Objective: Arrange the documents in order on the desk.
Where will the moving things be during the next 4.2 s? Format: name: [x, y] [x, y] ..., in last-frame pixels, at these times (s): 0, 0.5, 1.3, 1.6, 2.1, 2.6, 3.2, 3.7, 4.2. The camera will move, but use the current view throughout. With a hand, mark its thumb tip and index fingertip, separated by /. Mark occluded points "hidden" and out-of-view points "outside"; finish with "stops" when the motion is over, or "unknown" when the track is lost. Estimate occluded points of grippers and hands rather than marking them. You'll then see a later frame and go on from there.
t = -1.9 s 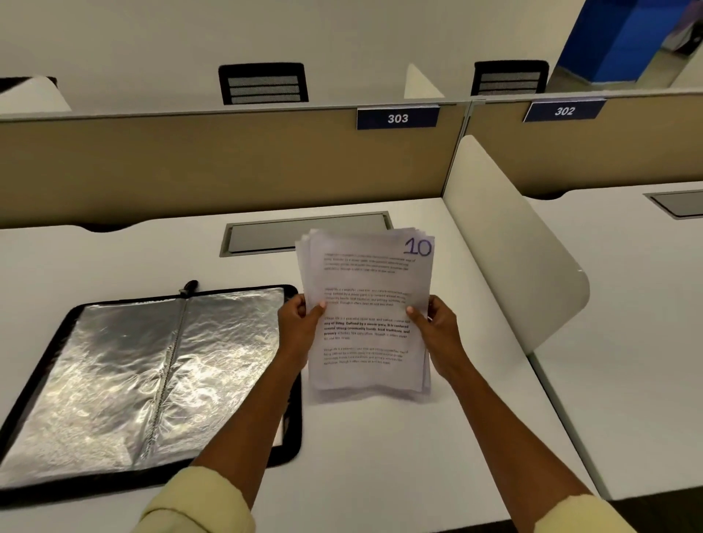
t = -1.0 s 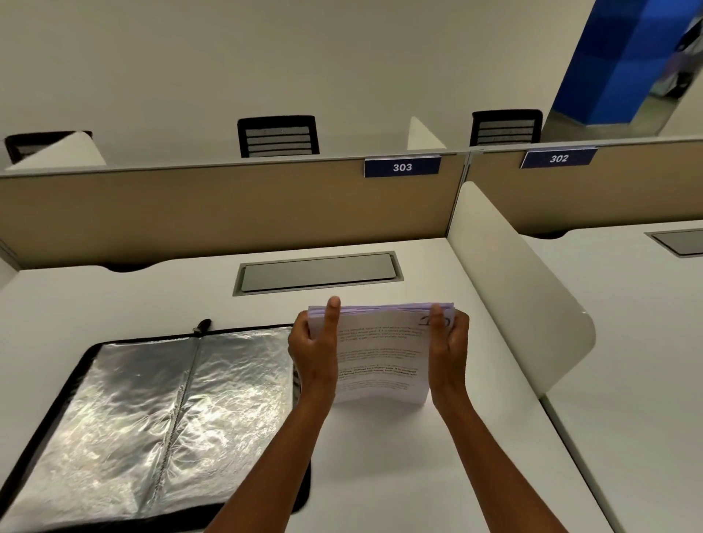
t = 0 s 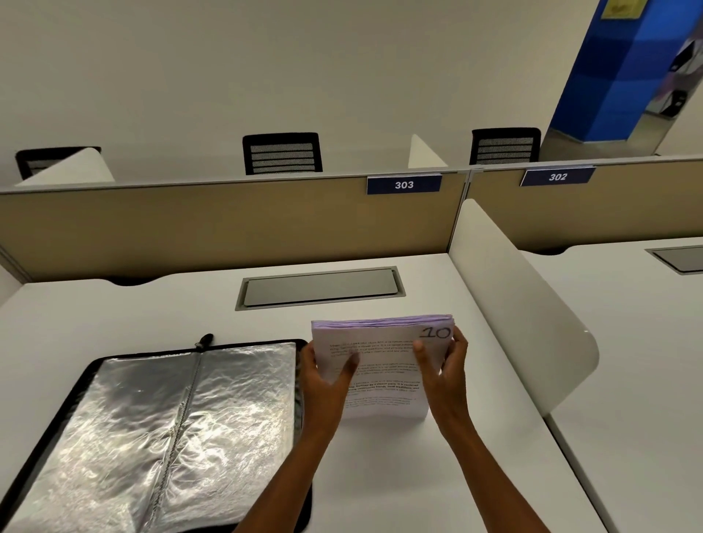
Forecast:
black zip folder with shiny plastic sleeves: [176, 442] [176, 442] [176, 442] [176, 442] [176, 442] [176, 442] [172, 442] [180, 441] [261, 442]
stack of numbered printed papers: [383, 366] [378, 358] [232, 401] [193, 420] [188, 431] [194, 432] [190, 435] [197, 436] [275, 432]
printed sheet numbered 10: [383, 369] [378, 359] [232, 401] [193, 420] [188, 431] [194, 432] [190, 435] [197, 436] [275, 432]
left hand: [355, 354]/[330, 341] [329, 381]/[334, 377] [171, 419]/[174, 416] [130, 435]/[131, 436] [110, 440]/[107, 444] [56, 462]/[36, 458] [35, 454]/[29, 450] [32, 450]/[44, 444] [128, 426]/[139, 418]
right hand: [414, 339]/[437, 325] [424, 381]/[422, 376] [272, 407]/[276, 398] [229, 427]/[233, 420] [223, 427]/[237, 424] [276, 424]/[307, 412] [299, 413]/[306, 422] [321, 410]/[327, 411] [408, 420]/[411, 421]

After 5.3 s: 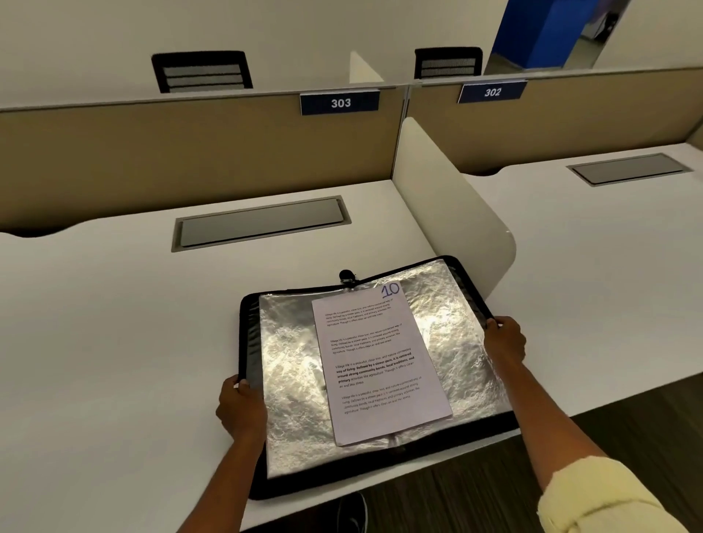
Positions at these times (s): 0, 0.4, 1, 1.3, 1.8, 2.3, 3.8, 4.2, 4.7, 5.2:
printed sheet numbered 10: [376, 359] [379, 363] [377, 369] [377, 367] [377, 366] [385, 363] [207, 395] [183, 422] [179, 428] [178, 433]
left hand: [238, 385]/[242, 381] [248, 394]/[251, 394] [249, 398]/[245, 403] [285, 387]/[281, 372] [334, 394]/[335, 379] [338, 388]/[329, 370] [145, 425]/[149, 419] [121, 455]/[114, 443] [126, 461]/[107, 439] [135, 482]/[138, 430]
right hand: [493, 322]/[491, 323] [493, 325]/[491, 323] [489, 350]/[484, 352] [460, 336]/[457, 333] [417, 352]/[423, 353] [424, 347]/[426, 350] [265, 383]/[263, 382] [247, 401]/[244, 394] [229, 418]/[231, 399] [197, 469]/[223, 455]

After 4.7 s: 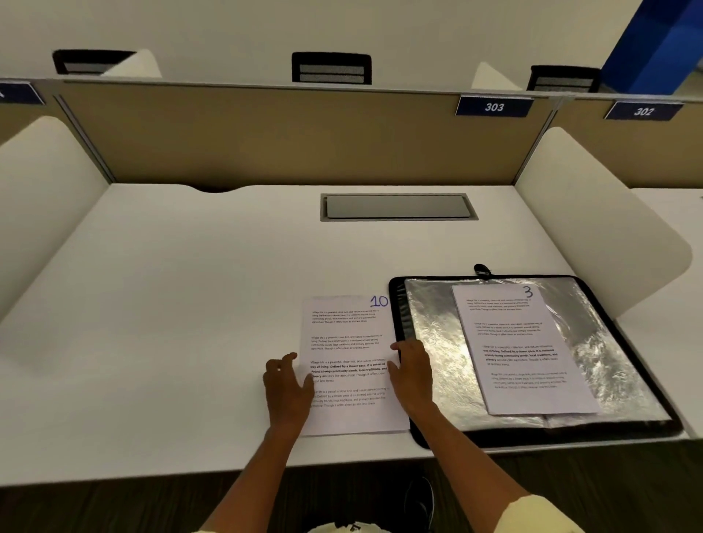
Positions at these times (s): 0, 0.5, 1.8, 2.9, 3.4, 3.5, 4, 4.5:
printed sheet numbered 3: [518, 346] [518, 346] [518, 346] [531, 344] [492, 306] [473, 307] [341, 316] [282, 319]
left hand: [311, 379]/[295, 358] [330, 394]/[317, 357] [484, 385]/[470, 349] [498, 384]/[478, 354] [456, 355]/[439, 339] [439, 357]/[430, 348] [303, 373]/[304, 377] [236, 372]/[238, 368]
right hand: [391, 363]/[392, 348] [365, 399]/[375, 396] [550, 364]/[569, 352] [586, 360]/[581, 363] [540, 330]/[535, 333] [520, 328]/[515, 331] [395, 335]/[398, 331] [334, 342]/[338, 332]

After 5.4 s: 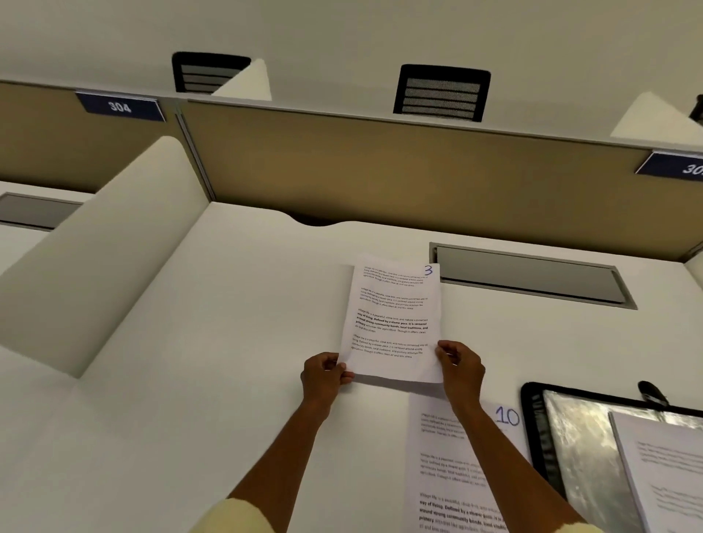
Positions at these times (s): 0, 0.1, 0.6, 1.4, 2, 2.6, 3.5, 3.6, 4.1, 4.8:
printed sheet numbered 3: [393, 320] [395, 314] [397, 302] stops
printed sheet numbered 8: [673, 478] [673, 478] [673, 478] [673, 478] [673, 478] [673, 478] [673, 478] [673, 478] [650, 497] outside
left hand: [340, 367]/[339, 361] [345, 360]/[345, 355] [358, 344]/[343, 331] [367, 354]/[358, 328] [395, 434]/[375, 386] outside/[453, 477] outside/[655, 516] outside/[655, 517] outside/[643, 520] outside/[650, 532]
right hand: [440, 349]/[440, 345] [442, 342]/[442, 338] [440, 334]/[443, 332] [426, 343]/[442, 322] [443, 420]/[472, 384] outside/[581, 490] outside outside outside outside

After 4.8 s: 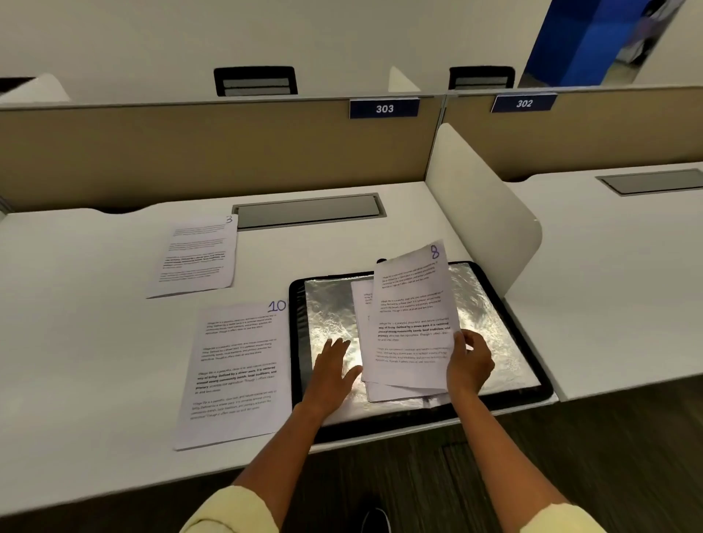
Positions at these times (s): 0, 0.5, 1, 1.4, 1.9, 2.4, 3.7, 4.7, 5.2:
printed sheet numbered 8: [412, 319] [361, 320] [260, 342] [189, 357] [133, 367] [92, 380] [47, 398] [39, 390] [39, 390]
left hand: [358, 364]/[346, 337] [301, 364]/[284, 346] [185, 404]/[184, 404] [102, 426]/[99, 427] [41, 431]/[40, 433] outside outside outside [7, 432]/[16, 387]
right hand: [462, 337]/[457, 336] [401, 346]/[400, 349] [292, 369]/[291, 368] [217, 380]/[218, 378] [160, 379]/[156, 379] [112, 392]/[111, 392] [48, 408]/[62, 403] outside/[31, 398] [71, 428]/[118, 383]

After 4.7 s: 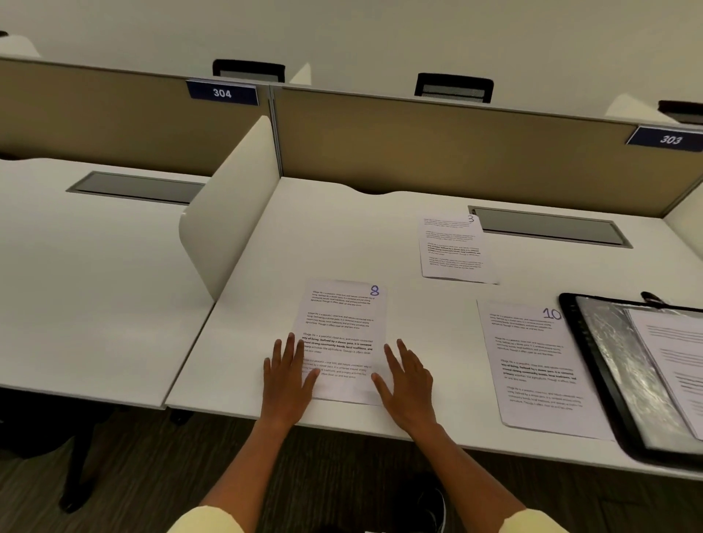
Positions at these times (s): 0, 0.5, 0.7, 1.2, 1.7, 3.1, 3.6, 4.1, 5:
printed sheet numbered 7: [679, 363] [679, 363] [679, 363] [679, 363] [679, 363] outside outside [648, 354] [442, 352]
left hand: [317, 367]/[296, 336] [406, 369]/[387, 331] [444, 372]/[426, 333] [588, 387]/[553, 345] [683, 405]/[655, 365] outside/[690, 376] outside/[694, 380] [641, 391]/[642, 394] [412, 406]/[406, 416]
right hand: [377, 376]/[389, 344] [447, 381]/[473, 352] [485, 387]/[514, 360] [631, 405]/[652, 384] outside outside outside outside [517, 397]/[513, 394]

